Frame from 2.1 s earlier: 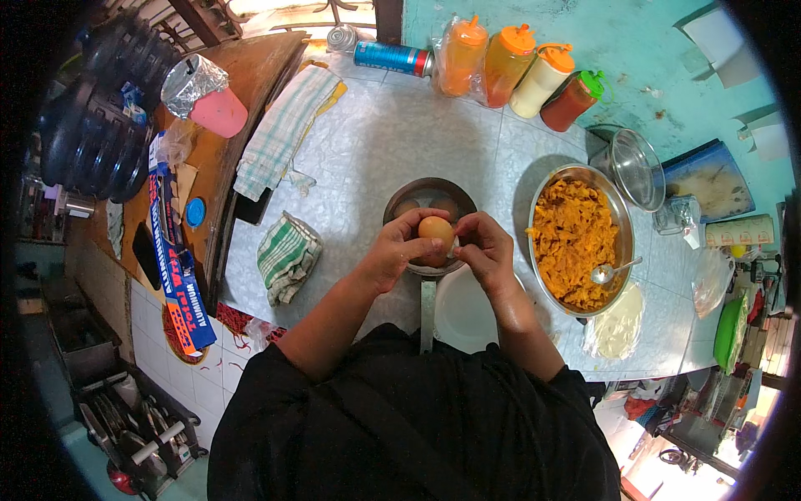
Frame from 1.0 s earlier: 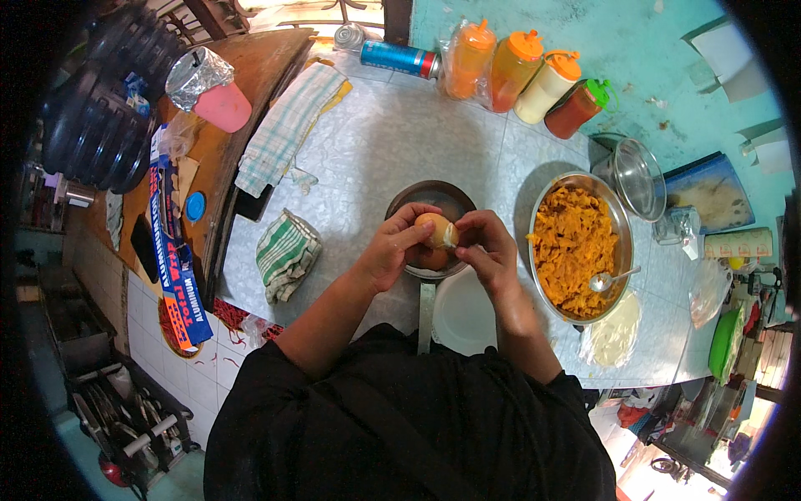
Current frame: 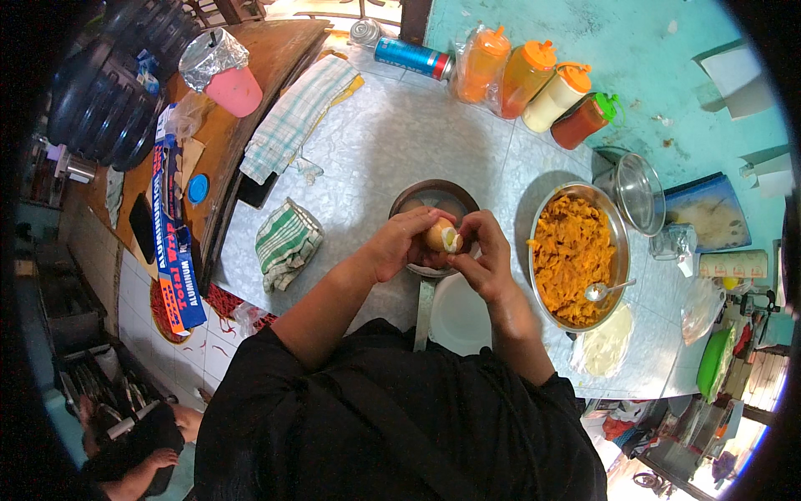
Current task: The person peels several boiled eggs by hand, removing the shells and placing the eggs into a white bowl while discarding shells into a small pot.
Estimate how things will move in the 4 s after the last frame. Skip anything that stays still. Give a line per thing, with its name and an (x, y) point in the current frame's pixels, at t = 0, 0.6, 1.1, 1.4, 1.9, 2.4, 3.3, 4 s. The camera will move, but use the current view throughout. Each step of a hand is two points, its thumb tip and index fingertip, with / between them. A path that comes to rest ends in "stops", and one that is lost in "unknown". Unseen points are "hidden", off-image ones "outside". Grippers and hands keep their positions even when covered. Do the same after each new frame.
boiled egg: (442, 235) (435, 230) (438, 231) (441, 230) (447, 231) (456, 218) (434, 225) (436, 235)
small broken-off piece of egg white: hidden (462, 234) (489, 259) (485, 275) (479, 299) stops
left hand: (434, 212)/(451, 220) (424, 207)/(448, 215) (429, 213)/(450, 213) (429, 216)/(450, 207) (442, 227)/(460, 212) (458, 211)/(468, 200) (428, 224)/(442, 200) (433, 233)/(445, 211)
right hand: (452, 260)/(460, 232) (468, 248)/(473, 218) (495, 268)/(493, 244) (481, 307)/(469, 295) (470, 248)/(474, 226) (471, 223)/(471, 210) (474, 211)/(474, 210) (452, 237)/(453, 221)

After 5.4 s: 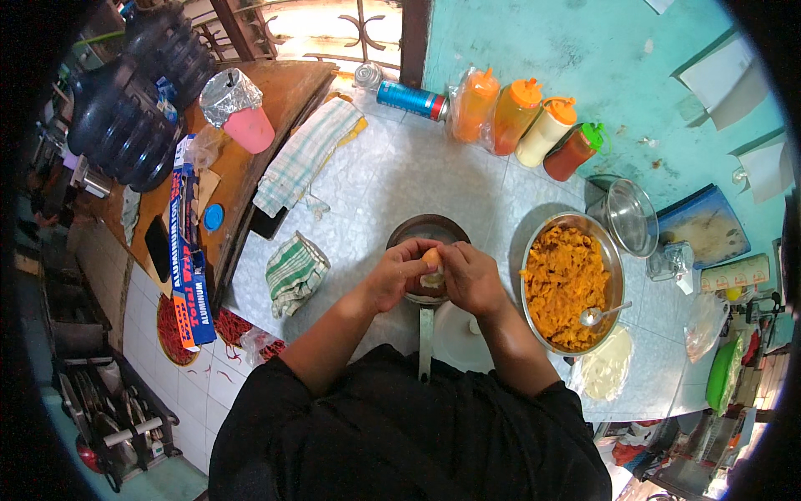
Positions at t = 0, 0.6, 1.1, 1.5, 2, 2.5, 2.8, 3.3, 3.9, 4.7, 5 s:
left hand: (432, 263)/(440, 248) (421, 258)/(439, 248) (420, 252)/(439, 249) (427, 264)/(443, 254) (428, 253)/(438, 255) (437, 264)/(439, 240) (431, 265)/(434, 242) (424, 262)/(424, 242) (442, 260)/(431, 230) (436, 265)/(433, 237) (434, 264)/(434, 238)
right hand: (443, 268)/(441, 251) (465, 245)/(456, 237) (446, 269)/(439, 254) (445, 277)/(439, 260) (450, 269)/(445, 255) (454, 265)/(450, 252) (463, 260)/(456, 242) (471, 265)/(467, 255) (473, 263)/(470, 257) (448, 262)/(455, 255) (452, 260)/(456, 254)

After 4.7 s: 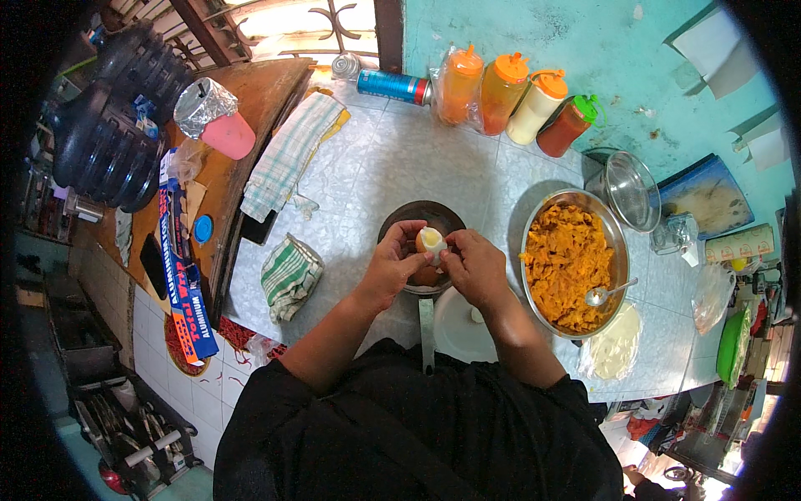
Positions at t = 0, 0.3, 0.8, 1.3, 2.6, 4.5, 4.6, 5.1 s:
left hand: (431, 256)/(426, 226) (429, 255)/(427, 227) (428, 253)/(427, 228) (416, 251)/(426, 222) (417, 249)/(432, 226) (407, 239)/(422, 223) (409, 241)/(421, 221) (426, 255)/(420, 221)
right hand: (444, 252)/(450, 243) (448, 249)/(451, 242) (450, 241)/(449, 238) (453, 241)/(451, 230) (444, 242)/(449, 236) (443, 245)/(444, 226) (436, 249)/(440, 231) (434, 252)/(436, 239)

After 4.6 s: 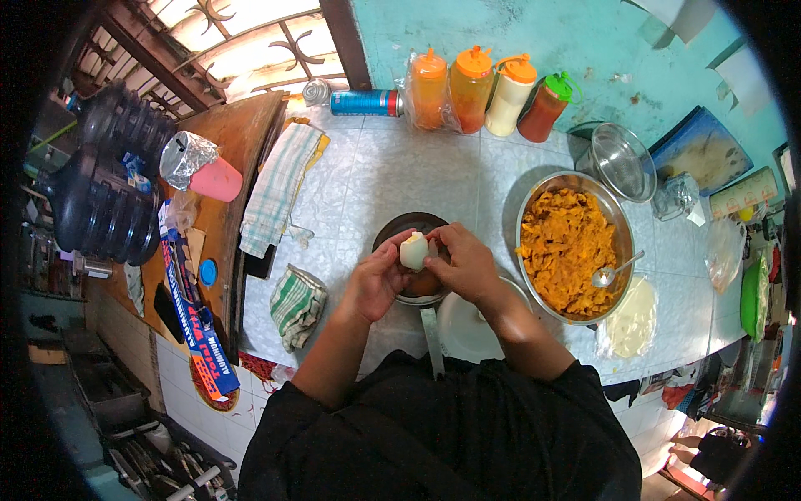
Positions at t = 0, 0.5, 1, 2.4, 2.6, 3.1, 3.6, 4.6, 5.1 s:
boiled egg: (414, 250) (413, 256) (414, 259) (399, 263) (433, 295) (486, 300) (485, 301) stops
small broken-off piece of egg white: (482, 313) (482, 313) (482, 313) (482, 313) (482, 313) (496, 314) (512, 316) (439, 269) (436, 260)
left hand: (401, 255)/(411, 233) (421, 266)/(410, 233) (415, 264)/(410, 234) (404, 276)/(410, 236) (435, 309)/(447, 265) (460, 327)/(484, 289) (478, 325)/(497, 295) (427, 265)/(433, 263) (419, 258)/(429, 253)
right hand: (429, 258)/(431, 240) (428, 262)/(429, 248) (438, 253)/(433, 244) (466, 250)/(455, 233) (497, 296)/(486, 287) (485, 332)/(481, 316) (508, 317)/(515, 308) (451, 273)/(450, 270) (448, 271)/(436, 251)

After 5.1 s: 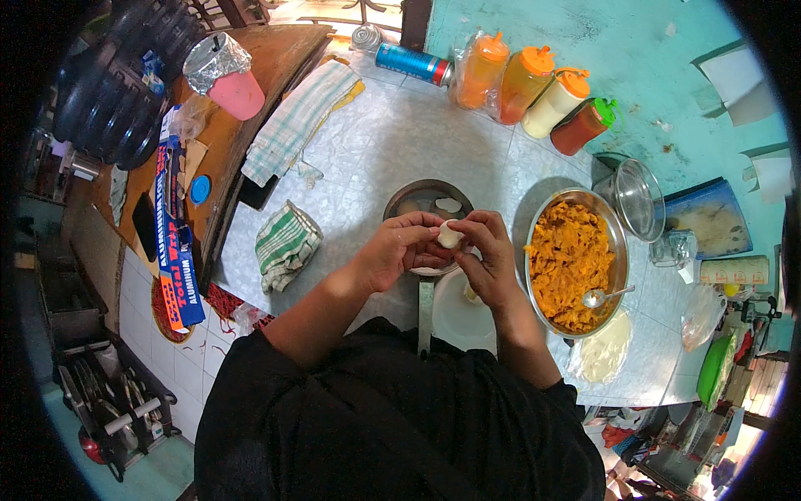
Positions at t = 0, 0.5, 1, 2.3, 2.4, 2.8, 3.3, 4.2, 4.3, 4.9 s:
small broken-off piece of egg white: (449, 234) (460, 245) (471, 263) (451, 318) (451, 318) (451, 318) hidden hidden hidden hidden
boiled egg: (404, 240) (404, 240) (404, 240) hidden hidden hidden hidden (414, 255) (415, 259) (402, 237)
left hand: (433, 228)/(444, 226) (446, 232)/(458, 232) (464, 258)/(477, 256) (432, 229)/(444, 216) (431, 240)/(440, 231) (420, 257)/(411, 245) (428, 259)/(417, 239) (422, 267)/(436, 231) (416, 272)/(433, 238) (410, 254)/(420, 226)
right hand: (459, 248)/(455, 225) (465, 257)/(465, 232) (470, 275)/(474, 255) (469, 329)/(469, 317) (471, 328)/(470, 316) (464, 329)/(463, 318) (457, 328)/(455, 317) (454, 329)/(453, 319) (454, 329)/(452, 318) (444, 319)/(442, 308)

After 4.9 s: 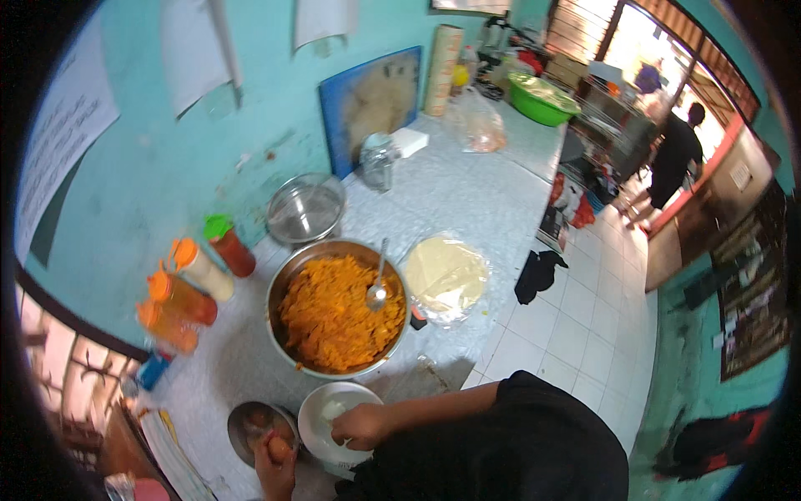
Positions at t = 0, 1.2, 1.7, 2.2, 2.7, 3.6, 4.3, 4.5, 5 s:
left hand: (289, 452)/(270, 434) (274, 445)/(265, 433) (268, 446)/(265, 438) (269, 440)/(268, 429) (272, 439)/(264, 427) (289, 444)/(276, 431) (285, 440)/(277, 428) (283, 435)/(283, 426) (260, 433)/(273, 419)
right hand: (352, 446)/(344, 442) (354, 449)/(347, 449) (353, 451)/(347, 451) (354, 448)/(348, 447) (353, 448)/(348, 448) (355, 447)/(349, 446) (340, 444)/(331, 439) (317, 435)/(310, 430) (296, 439)/(272, 428)

